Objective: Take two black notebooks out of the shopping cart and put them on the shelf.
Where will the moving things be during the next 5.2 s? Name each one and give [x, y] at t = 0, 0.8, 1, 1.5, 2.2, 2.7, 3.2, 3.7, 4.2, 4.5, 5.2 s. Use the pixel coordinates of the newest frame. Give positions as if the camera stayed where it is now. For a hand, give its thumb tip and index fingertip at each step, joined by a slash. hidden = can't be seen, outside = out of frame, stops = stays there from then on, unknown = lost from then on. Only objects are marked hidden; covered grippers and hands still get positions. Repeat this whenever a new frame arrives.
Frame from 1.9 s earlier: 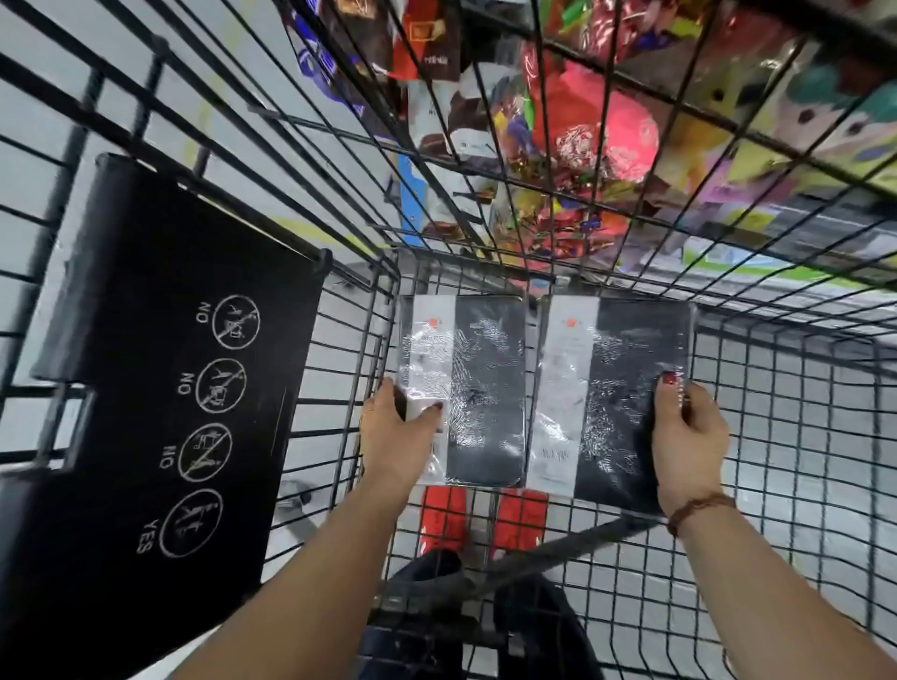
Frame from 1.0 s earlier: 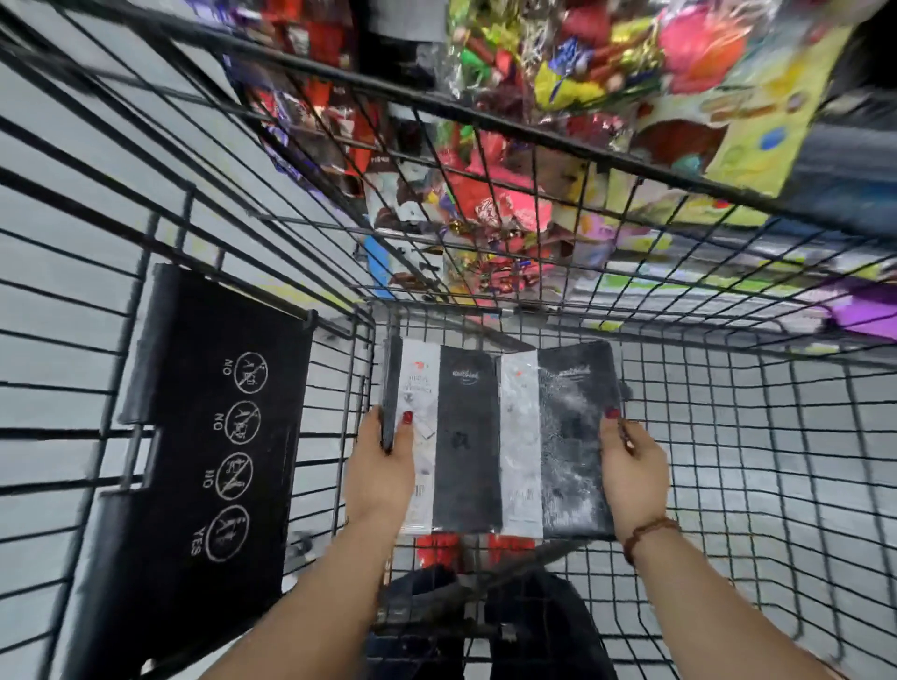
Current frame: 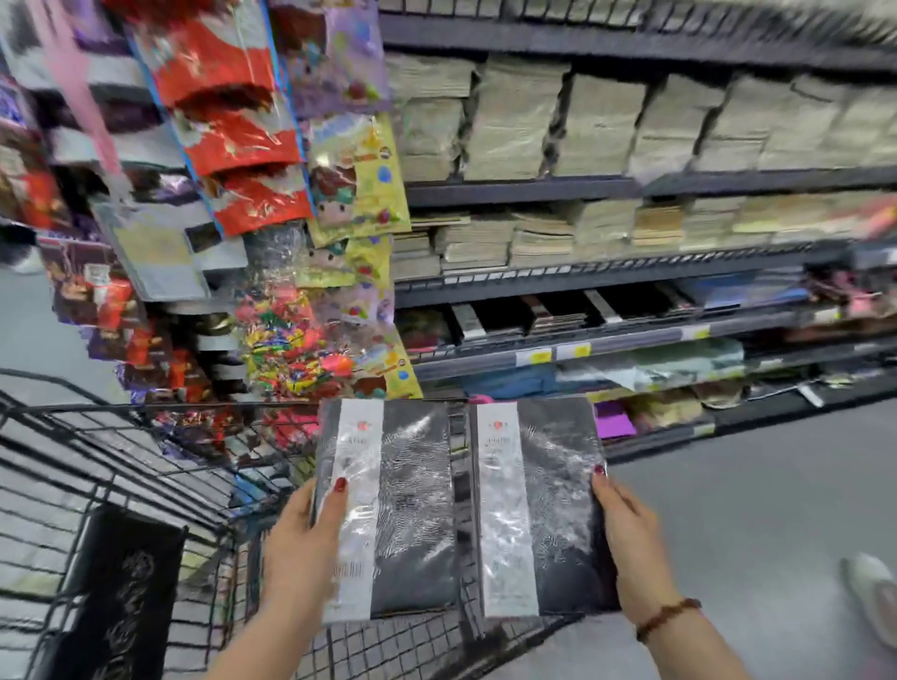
black notebook with white paper band: [542, 508] [651, 443] [631, 409] [567, 358] [504, 342] [504, 335] [490, 321] [492, 316] hidden hidden hidden
black notebook with white paper band: [388, 508] [536, 444] [528, 417] [504, 384] [465, 379] [469, 380] [468, 382] [469, 378] [494, 340] [504, 323] [488, 315]
left hand: [343, 476]/[329, 464] [499, 421]/[482, 417] [496, 400]/[486, 398] [476, 379]/[468, 386] [441, 374]/[424, 382] [443, 373]/[422, 378] [443, 375]/[425, 378] [446, 370]/[432, 374] [480, 341]/[476, 335] [506, 360]/[479, 330] [473, 333]/[458, 324]
right hand: [587, 472]/[577, 478] [687, 407]/[672, 422] [661, 380]/[649, 391] [582, 335]/[578, 345] [508, 325]/[514, 326] [518, 369]/[509, 328] [496, 334]/[487, 317] [497, 334]/[488, 316] [517, 349]/[510, 328] [523, 323]/[521, 306] [503, 327]/[508, 298]

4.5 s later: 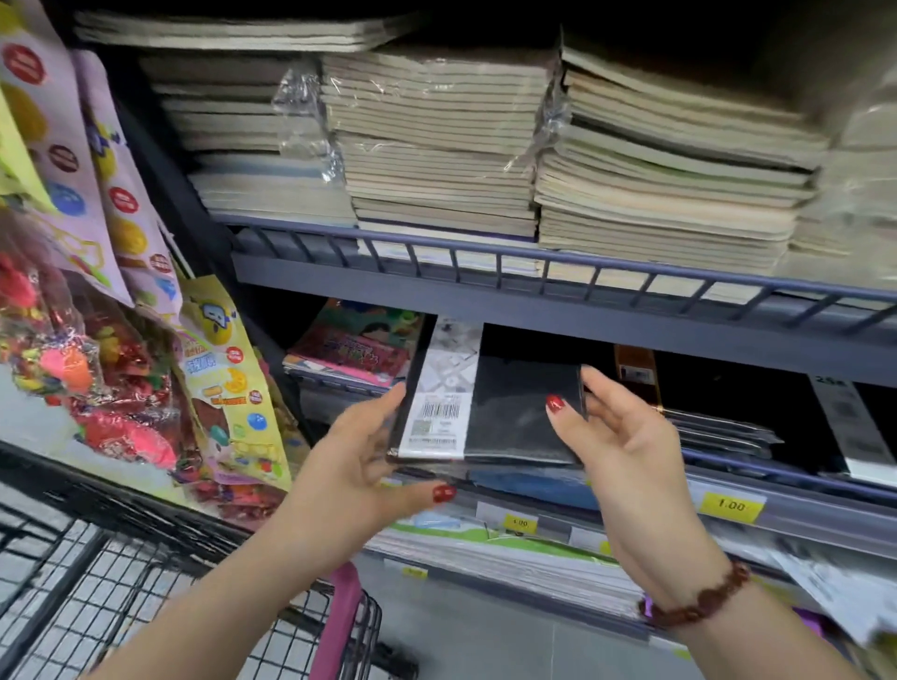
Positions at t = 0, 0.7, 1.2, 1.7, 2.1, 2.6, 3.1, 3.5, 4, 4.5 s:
black notebook with white paper band: [491, 394] [496, 352] [501, 349] [499, 346] [494, 345] [498, 343] [501, 351] stops
left hand: [448, 496]/[421, 388] [448, 379]/[431, 348] [456, 381]/[422, 365] [448, 392]/[438, 373] [443, 388]/[432, 363] [429, 362]/[430, 372] [425, 426]/[424, 395] [614, 465]/[594, 388] [634, 424]/[586, 386] [620, 425]/[594, 399]
right hand: [544, 409]/[573, 359] [515, 393]/[562, 325] [521, 390]/[561, 407] [523, 394]/[557, 403] [526, 388]/[561, 421] [554, 380]/[564, 424] [573, 441]/[582, 410] [715, 475]/[750, 408] [696, 436]/[733, 414] [709, 428]/[727, 407]

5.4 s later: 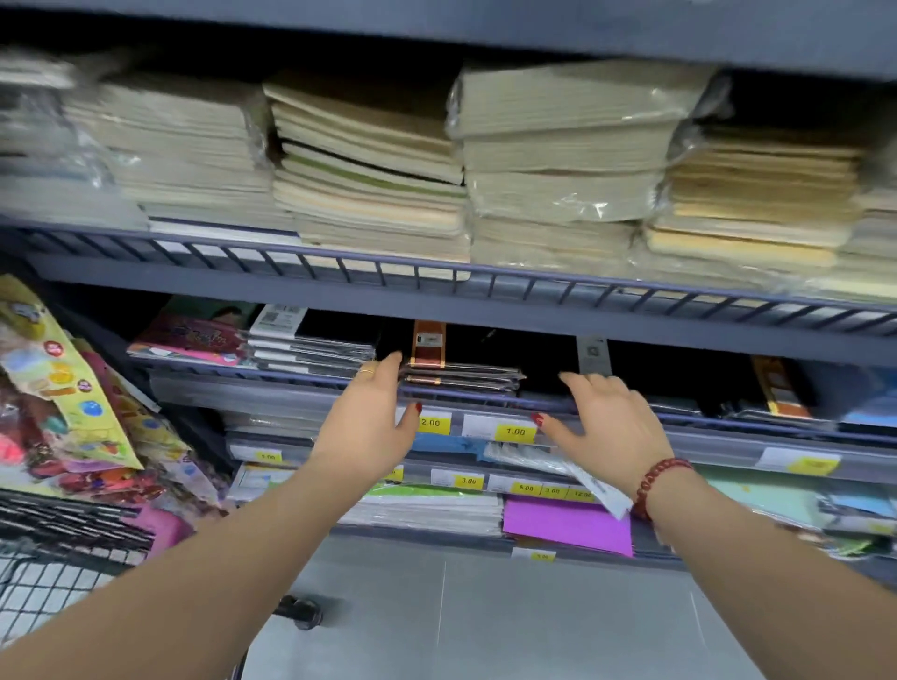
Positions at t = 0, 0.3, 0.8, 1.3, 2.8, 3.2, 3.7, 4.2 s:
left hand: [417, 398]/[397, 346] [515, 395]/[505, 344] [608, 396]/[576, 408] [611, 397]/[563, 360] [755, 407]/[721, 368] [695, 411]/[677, 370] [470, 391]/[437, 347] [426, 381]/[396, 337]
right hand: [537, 408]/[559, 363] [626, 412]/[643, 366] [659, 406]/[679, 384] [654, 402]/[679, 376] [786, 415]/[796, 402] [797, 436]/[810, 390] [578, 426]/[592, 372] [482, 390]/[518, 347]

